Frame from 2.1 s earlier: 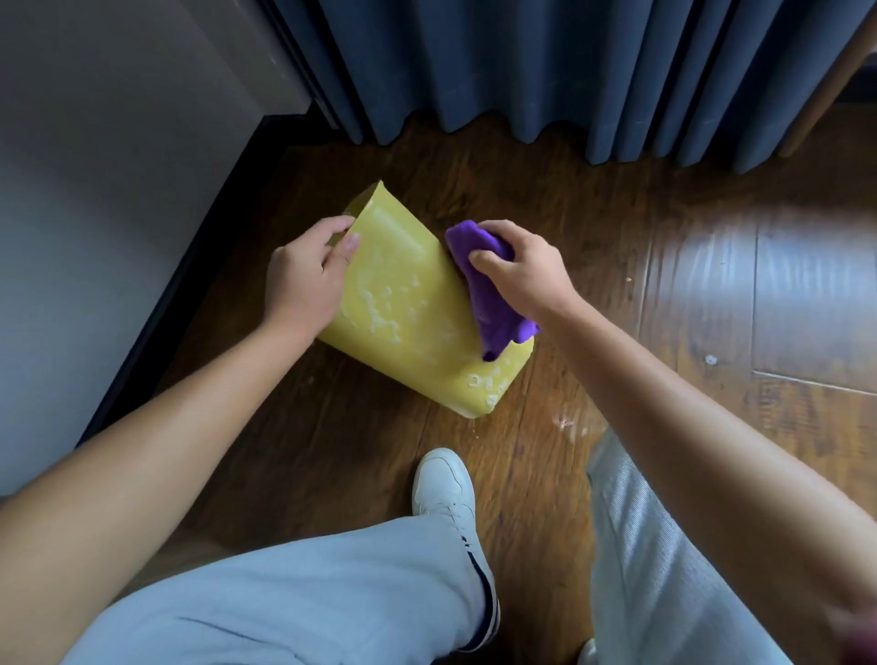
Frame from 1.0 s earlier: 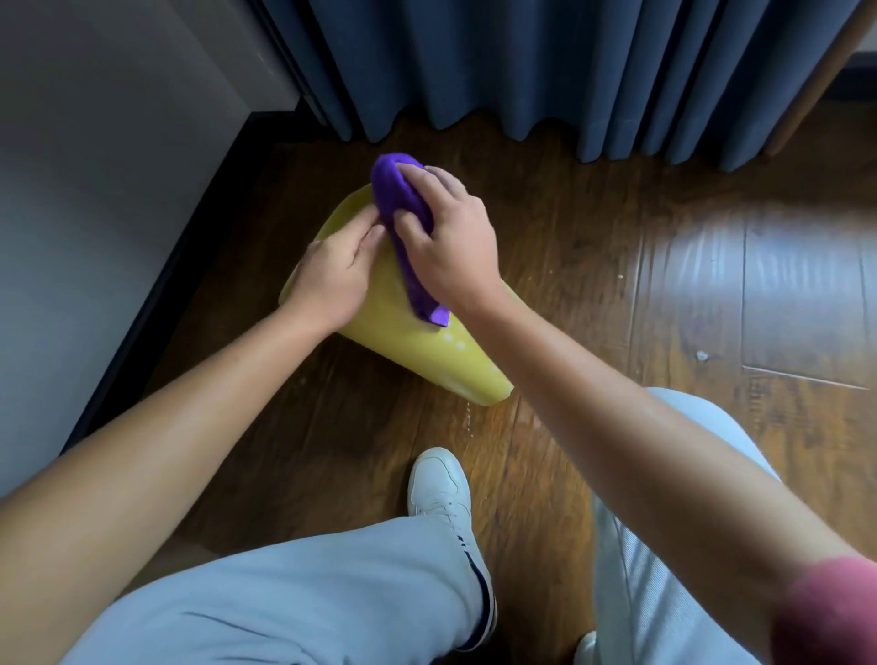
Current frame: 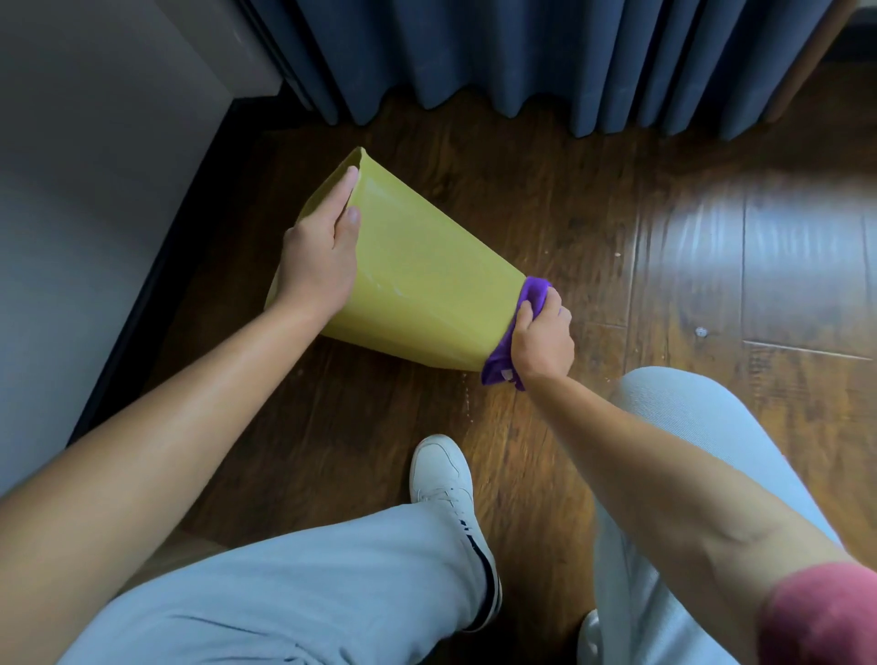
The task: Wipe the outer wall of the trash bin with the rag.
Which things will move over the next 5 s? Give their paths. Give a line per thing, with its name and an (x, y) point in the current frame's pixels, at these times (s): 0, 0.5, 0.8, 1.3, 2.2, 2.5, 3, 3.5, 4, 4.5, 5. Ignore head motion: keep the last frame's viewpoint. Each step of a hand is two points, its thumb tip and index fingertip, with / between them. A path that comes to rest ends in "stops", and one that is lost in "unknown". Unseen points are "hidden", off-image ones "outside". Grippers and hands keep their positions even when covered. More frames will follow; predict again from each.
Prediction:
yellow trash bin: (404, 271) (397, 276) (386, 273) (383, 268) (377, 271) (381, 271) (381, 274) (387, 272) (393, 297) (397, 293) (386, 288)
purple rag: (515, 329) (505, 271) (402, 236) (463, 273) (504, 307) (492, 349) (545, 305) (565, 324) (586, 319) (424, 229) (415, 239)
left hand: (348, 208)/(347, 170) (339, 251)/(331, 198) (347, 220)/(353, 184) (326, 217)/(316, 177) (319, 222)/(306, 177) (312, 218)/(300, 179) (342, 211)/(311, 145) (330, 218)/(303, 192) (333, 199)/(319, 187) (346, 206)/(343, 173) (333, 205)/(322, 178)
right hand: (530, 303)/(543, 295) (501, 251)/(523, 224) (398, 246)/(407, 200) (437, 297)/(449, 265) (500, 306)/(518, 267) (479, 359)/(501, 323) (542, 282)/(568, 246) (577, 288)/(592, 267) (602, 268)/(616, 253) (423, 268)/(410, 205) (412, 290)/(401, 233)

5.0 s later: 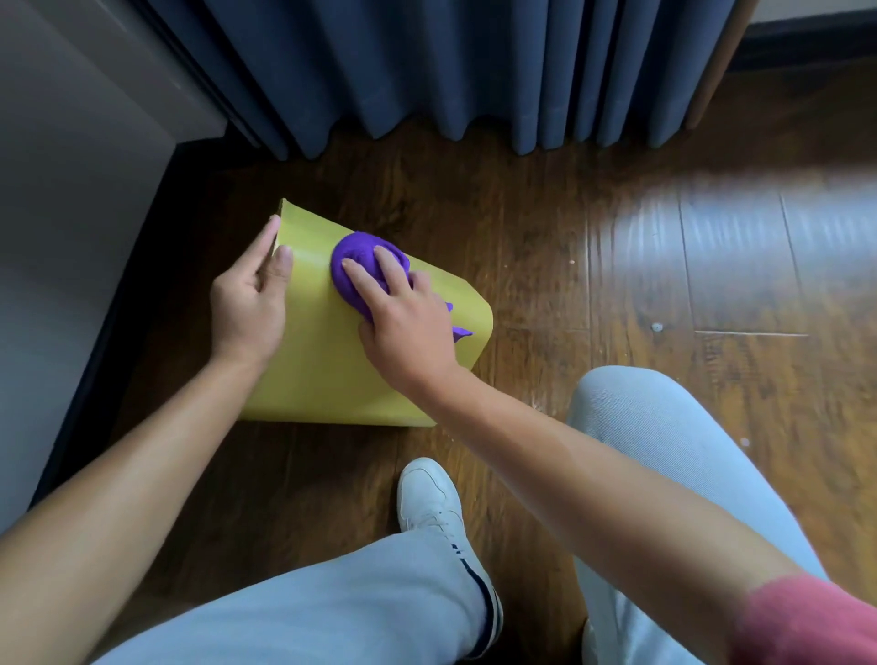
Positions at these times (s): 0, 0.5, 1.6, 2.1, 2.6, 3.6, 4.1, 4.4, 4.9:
yellow trash bin: (349, 324) (344, 325) (325, 331) (329, 334) (327, 343) (373, 322) (397, 328) stops
purple rag: (373, 271) (466, 304) (458, 316) (476, 444) (486, 335) (513, 266) (528, 280) (538, 295) (547, 304)
left hand: (287, 249)/(273, 223) (273, 243)/(259, 222) (257, 250)/(243, 227) (236, 255)/(222, 233) (241, 280)/(249, 289) (399, 260)/(395, 214) (460, 296)/(465, 259) (461, 305)/(466, 269) (298, 335)/(279, 291)
right hand: (376, 322)/(358, 267) (471, 339)/(459, 287) (451, 360)/(448, 307) (466, 427)/(466, 404) (477, 319)/(462, 281) (498, 203)/(488, 160) (464, 230)/(468, 210) (483, 238)/(485, 222) (495, 242)/(484, 198)

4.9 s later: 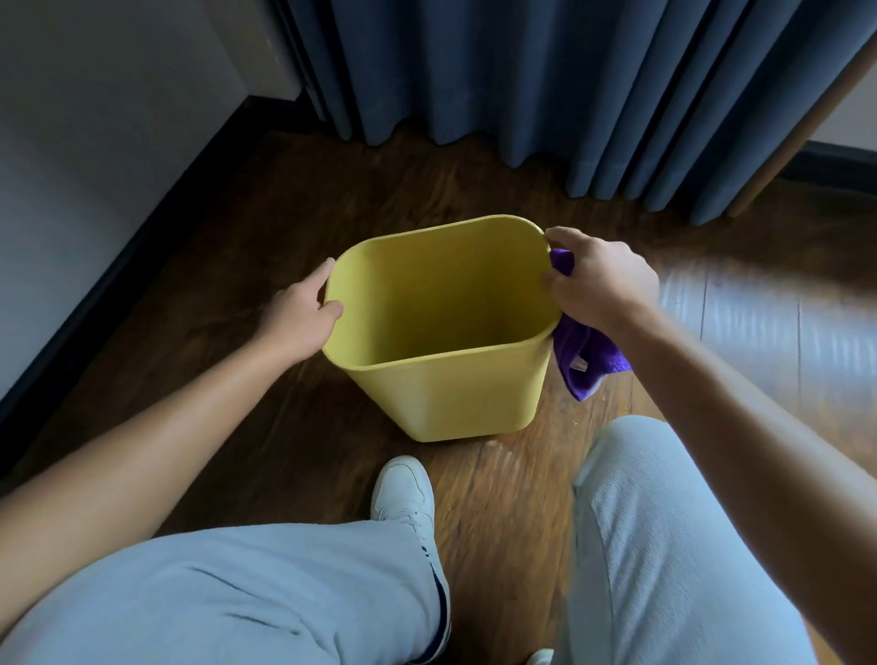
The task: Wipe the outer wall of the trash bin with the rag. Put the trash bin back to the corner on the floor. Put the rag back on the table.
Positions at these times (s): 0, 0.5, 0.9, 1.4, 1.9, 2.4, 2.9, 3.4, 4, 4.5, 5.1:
yellow trash bin: (445, 324) (443, 321) (347, 270) (257, 280) (243, 302) (254, 301) (253, 304) (239, 282) stops
purple rag: (582, 336) (579, 316) (474, 232) (359, 201) (342, 235) (321, 217) (362, 164) (488, 217) (581, 337) (831, 142) hidden
left hand: (336, 302)/(329, 256) (325, 315)/(309, 270) (230, 285)/(189, 241) (158, 325)/(100, 309) (151, 361)/(90, 352) (159, 358)/(100, 343) (131, 283)/(88, 267) (438, 124)/(451, 100) (564, 288)/(557, 281) (790, 80)/(769, 73) unknown
right hand: (551, 266)/(549, 223) (541, 273)/(522, 215) (430, 191)/(402, 147) (290, 177)/(250, 148) (280, 206)/(244, 179) (289, 185)/(268, 152) (338, 128)/(348, 81) (514, 163)/(503, 134) (612, 317)/(635, 305) outside unknown

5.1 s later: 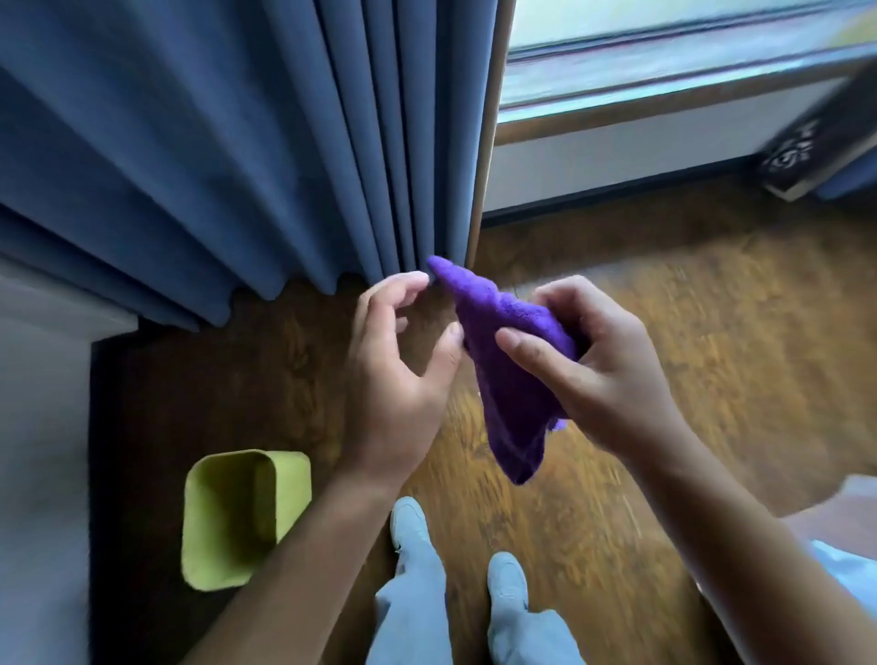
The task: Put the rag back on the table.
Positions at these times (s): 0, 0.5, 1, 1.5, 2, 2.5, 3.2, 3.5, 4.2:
purple rag: (510, 367) (611, 330) hidden hidden hidden hidden hidden hidden outside
left hand: (456, 329)/(423, 282) (785, 457)/(548, 142) unknown
right hand: (501, 340)/(527, 327) (761, 159)/(614, 173) unknown

